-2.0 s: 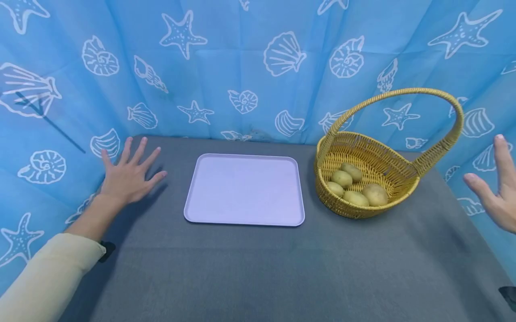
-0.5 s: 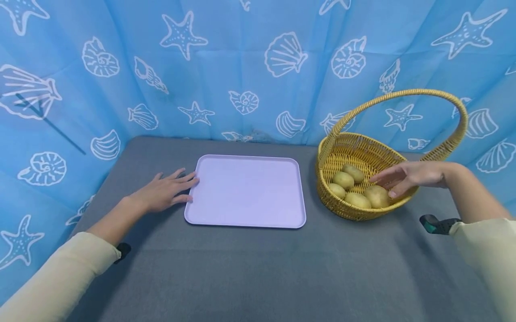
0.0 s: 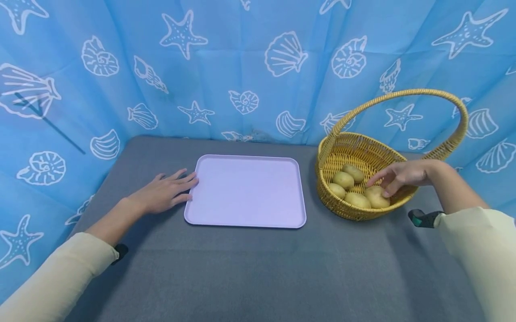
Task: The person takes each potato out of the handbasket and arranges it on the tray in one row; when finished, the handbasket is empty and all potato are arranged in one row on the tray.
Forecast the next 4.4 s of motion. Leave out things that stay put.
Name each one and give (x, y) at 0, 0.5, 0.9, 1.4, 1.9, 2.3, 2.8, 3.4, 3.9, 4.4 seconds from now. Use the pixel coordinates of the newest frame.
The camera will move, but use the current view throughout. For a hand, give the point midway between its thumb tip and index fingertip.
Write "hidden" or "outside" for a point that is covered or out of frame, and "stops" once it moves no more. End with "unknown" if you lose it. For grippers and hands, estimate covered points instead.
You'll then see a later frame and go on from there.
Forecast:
large oval potato: (377, 197) (376, 196) (377, 196) (382, 186) (364, 182) (322, 201) (262, 211) (219, 207) (201, 209) (198, 208)
right hand: (379, 190) (376, 191) (377, 190) (382, 178) (366, 175) (322, 195) (263, 208) (222, 198) (205, 198) (207, 199)

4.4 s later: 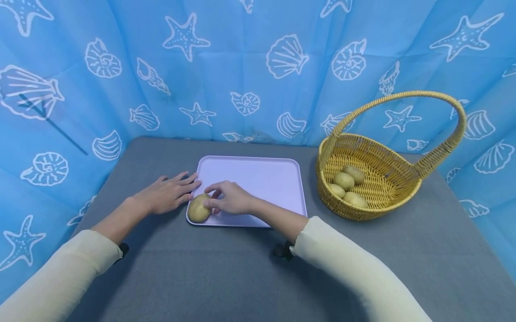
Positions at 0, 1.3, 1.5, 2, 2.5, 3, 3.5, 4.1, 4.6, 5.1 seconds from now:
kidney-shaped potato: (353, 174) (353, 174) (353, 174) (353, 174) (352, 174) (356, 171) (356, 174) (306, 196) (253, 209) (232, 215)
right hand: (209, 199) (360, 165) (366, 162) (363, 170) (355, 171) (360, 169) (357, 171) (308, 194) (256, 208) (235, 213)

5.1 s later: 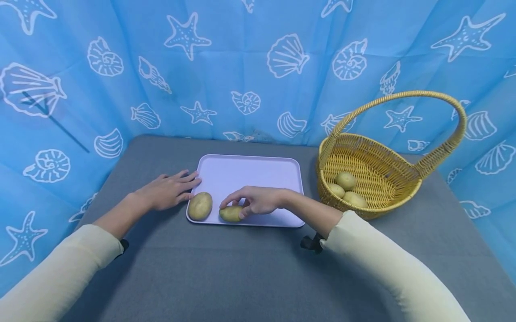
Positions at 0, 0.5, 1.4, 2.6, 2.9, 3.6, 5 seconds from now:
kidney-shaped potato: (232, 214) (222, 213) stops
medium oval potato: (355, 200) (355, 200) (355, 200) (355, 200) (357, 199) (355, 199) (334, 180)
right hand: (235, 212) (226, 208) (296, 194) (362, 194) (361, 195) (360, 199) (339, 173)

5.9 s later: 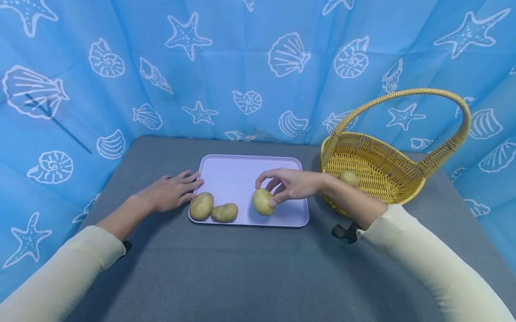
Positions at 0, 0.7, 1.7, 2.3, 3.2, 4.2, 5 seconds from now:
medium oval potato: (263, 202) (248, 210) stops
round potato: (348, 179) (348, 179) (348, 179) (348, 179) (348, 180) (353, 176) (308, 175)
right hand: (268, 197) (252, 206) (288, 191) (340, 171) (349, 176) (354, 174) (310, 175)

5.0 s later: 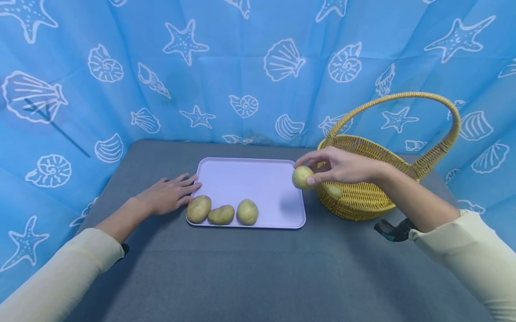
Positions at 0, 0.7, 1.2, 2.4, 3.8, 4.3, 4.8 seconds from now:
round potato: (303, 177) (267, 215) stops
small pale potato: (333, 191) (333, 191) (333, 191) hidden (334, 190) (334, 191) (337, 180)
right hand: (305, 176) (270, 210) (272, 209) (303, 191) (335, 186) (334, 186) (337, 179)

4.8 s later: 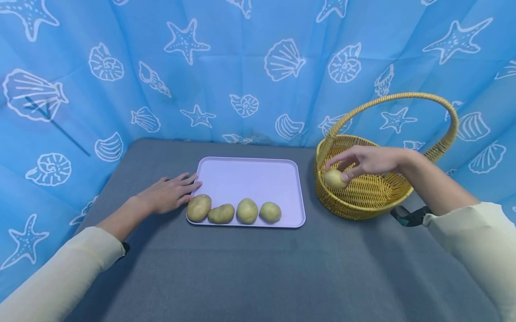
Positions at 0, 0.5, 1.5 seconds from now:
small pale potato: (336, 179) (309, 191) (292, 215)
right hand: (337, 178) (310, 189) (294, 211)

